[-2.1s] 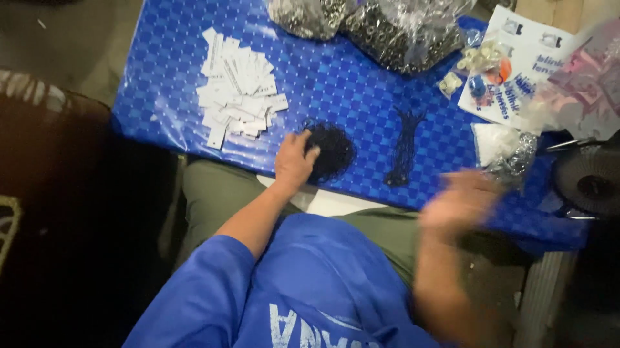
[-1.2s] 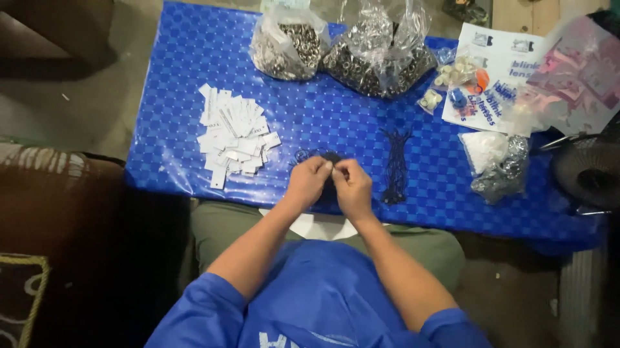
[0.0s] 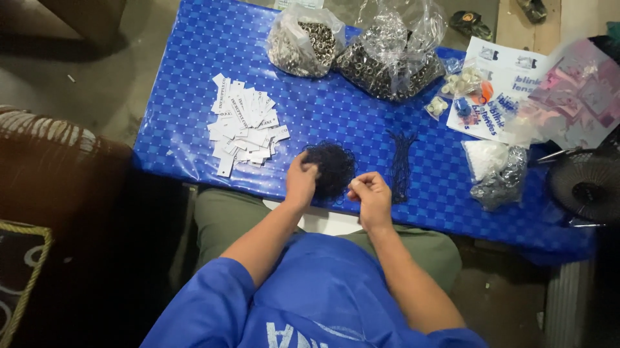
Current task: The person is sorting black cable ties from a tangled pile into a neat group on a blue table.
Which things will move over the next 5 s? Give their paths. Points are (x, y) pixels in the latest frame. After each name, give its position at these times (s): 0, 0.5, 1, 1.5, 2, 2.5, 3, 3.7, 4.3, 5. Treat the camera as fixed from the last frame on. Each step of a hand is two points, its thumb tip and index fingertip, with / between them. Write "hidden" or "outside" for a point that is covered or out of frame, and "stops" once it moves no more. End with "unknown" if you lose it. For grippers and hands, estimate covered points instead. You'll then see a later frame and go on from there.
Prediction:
black cable tie: (347, 188) (335, 198) (399, 168) (403, 167) (398, 173) hidden hidden hidden hidden hidden
black cable tie: hidden hidden hidden hidden hidden hidden hidden hidden (337, 168) (350, 159)
left hand: (314, 168)/(307, 157) (323, 167)/(326, 174) (322, 173)/(322, 173) (330, 188)/(325, 174) (326, 183)/(325, 179) (319, 172)/(320, 160) (332, 161)/(334, 159) (322, 169)/(328, 150) (327, 170)/(327, 170) (330, 169)/(332, 168)
right hand: (352, 184)/(355, 182) (338, 207)/(339, 204) (405, 156)/(408, 155) (412, 149)/(414, 150) (389, 197)/(393, 198) (372, 200)/(373, 200) (344, 173)/(345, 168) (343, 167)/(342, 167) (349, 167)/(344, 167) (361, 152)/(363, 156)

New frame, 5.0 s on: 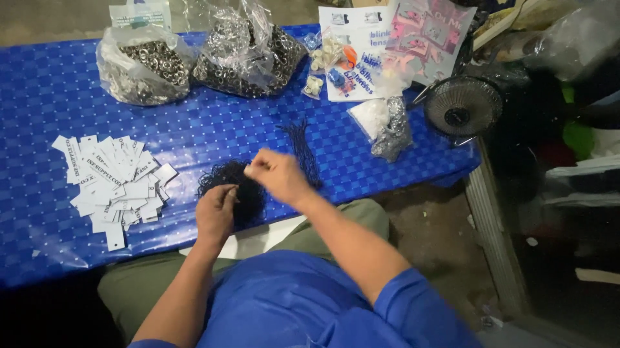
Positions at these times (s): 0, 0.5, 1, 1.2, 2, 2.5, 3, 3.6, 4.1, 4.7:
black cable tie: (241, 180) (282, 147) (258, 185) (281, 175) (292, 182) (327, 139) (315, 162) hidden hidden hidden
black cable tie: hidden hidden hidden hidden hidden hidden hidden hidden (261, 189) (248, 184)
left hand: (235, 190)/(237, 188) (238, 192)/(239, 191) (224, 183)/(228, 180) (216, 186)/(206, 175) (247, 192)/(244, 194) (245, 199)/(236, 185) (244, 204)/(232, 185) (242, 204)/(233, 184) (234, 208)/(232, 193) (256, 189)/(255, 184)
right hand: (249, 169)/(253, 171) (278, 138)/(276, 136) (266, 179)/(265, 183) (281, 165)/(282, 171) (299, 175)/(298, 178) (327, 120)/(326, 118) (329, 180)/(329, 178) (273, 203)/(270, 191) (266, 194)/(266, 190) (258, 181)/(254, 178)

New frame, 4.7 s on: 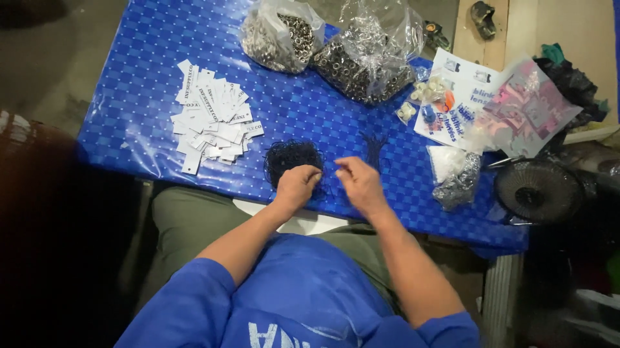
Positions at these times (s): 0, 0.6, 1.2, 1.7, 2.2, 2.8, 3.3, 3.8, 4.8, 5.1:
black cable tie: (328, 167) (368, 155) (336, 181) (322, 183) (334, 172) (363, 168) (411, 153) (386, 180) (368, 175) (359, 173)
left hand: (321, 176)/(321, 172) (313, 180)/(310, 181) (310, 166)/(312, 170) (293, 148)/(300, 154) (283, 171)/(283, 157) (317, 176)/(316, 174) (303, 193)/(303, 172) (303, 197)/(302, 174) stops
right hand: (338, 169)/(336, 165) (376, 158)/(371, 147) (351, 184)/(348, 183) (329, 187)/(326, 183) (344, 173)/(344, 169) (367, 157)/(368, 154) (416, 139)/(415, 141) (395, 186)/(398, 182) (372, 172)/(373, 171) (358, 189)/(362, 190)

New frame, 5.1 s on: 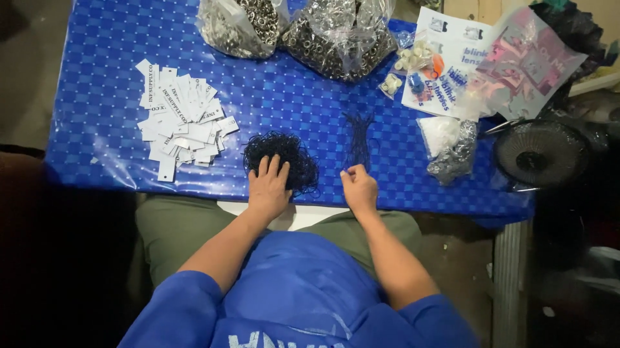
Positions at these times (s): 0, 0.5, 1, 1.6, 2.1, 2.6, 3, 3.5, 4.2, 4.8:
black cable tie: hidden hidden hidden hidden hidden hidden (303, 176) (314, 160) (300, 164) (294, 175)
left hand: (288, 193)/(286, 165) (288, 194)/(286, 165) (287, 195)/(286, 166) (284, 182)/(282, 156) (280, 194)/(281, 167) (279, 190)/(281, 166) (270, 181)/(278, 162) (267, 160)/(266, 146) (295, 163)/(296, 158) (286, 167)/(287, 166)
right hand: (346, 173)/(351, 173) (381, 152)/(380, 141) (378, 147)/(379, 136) (385, 179)/(383, 173) (326, 177)/(326, 165) (321, 187)/(325, 174) (305, 180)/(307, 175) (327, 162)/(323, 158) (306, 169)/(308, 159) (301, 177)/(304, 177)

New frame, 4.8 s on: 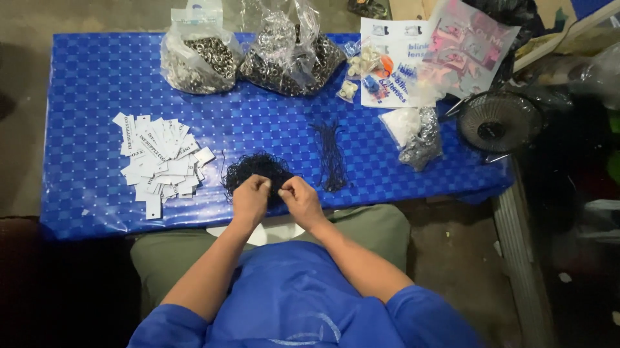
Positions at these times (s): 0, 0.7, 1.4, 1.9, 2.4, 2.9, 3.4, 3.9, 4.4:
black cable tie: (275, 189) (320, 164) (349, 118) (343, 156) hidden hidden hidden hidden hidden
black cable tie: hidden hidden hidden hidden hidden (283, 195) (290, 179) (281, 174) (310, 150)
left hand: (267, 184)/(268, 182) (276, 184)/(279, 184) (271, 203)/(265, 183) (271, 206)/(266, 182) (270, 207)/(265, 181) (257, 190)/(258, 183) (256, 171)/(258, 166) (278, 182)/(268, 156) (276, 176)/(276, 174)
right hand: (281, 189)/(284, 189) (327, 154)/(328, 160) (351, 101)/(352, 98) (353, 173)/(355, 173) (311, 186)/(311, 180) (284, 200)/(286, 195) (300, 182)/(298, 177) (285, 173)/(282, 171) (309, 132)/(305, 133)

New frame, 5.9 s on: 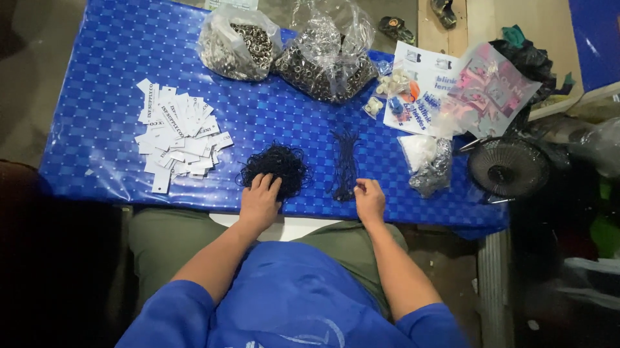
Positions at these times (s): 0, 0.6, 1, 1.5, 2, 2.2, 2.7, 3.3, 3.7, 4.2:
black cable tie: hidden hidden hidden hidden (287, 174) (281, 175) (288, 185) (285, 187) (290, 184) (285, 176)
left hand: (278, 205)/(279, 180) (277, 185)/(278, 175) (276, 186)/(274, 180) (279, 179)/(278, 175) (285, 179)/(284, 178) (280, 175)/(280, 171) (286, 186)/(286, 182) (285, 189)/(285, 183) (291, 184)/(290, 182) (276, 167)/(277, 167)
right hand: (357, 188)/(358, 181) (333, 205)/(330, 198) (306, 212)/(304, 196) (305, 211)/(305, 197) (291, 186)/(290, 172) (286, 182)/(282, 178) (291, 191)/(287, 190) (290, 193)/(288, 187) (289, 192)/(287, 185) (294, 187)/(296, 175)

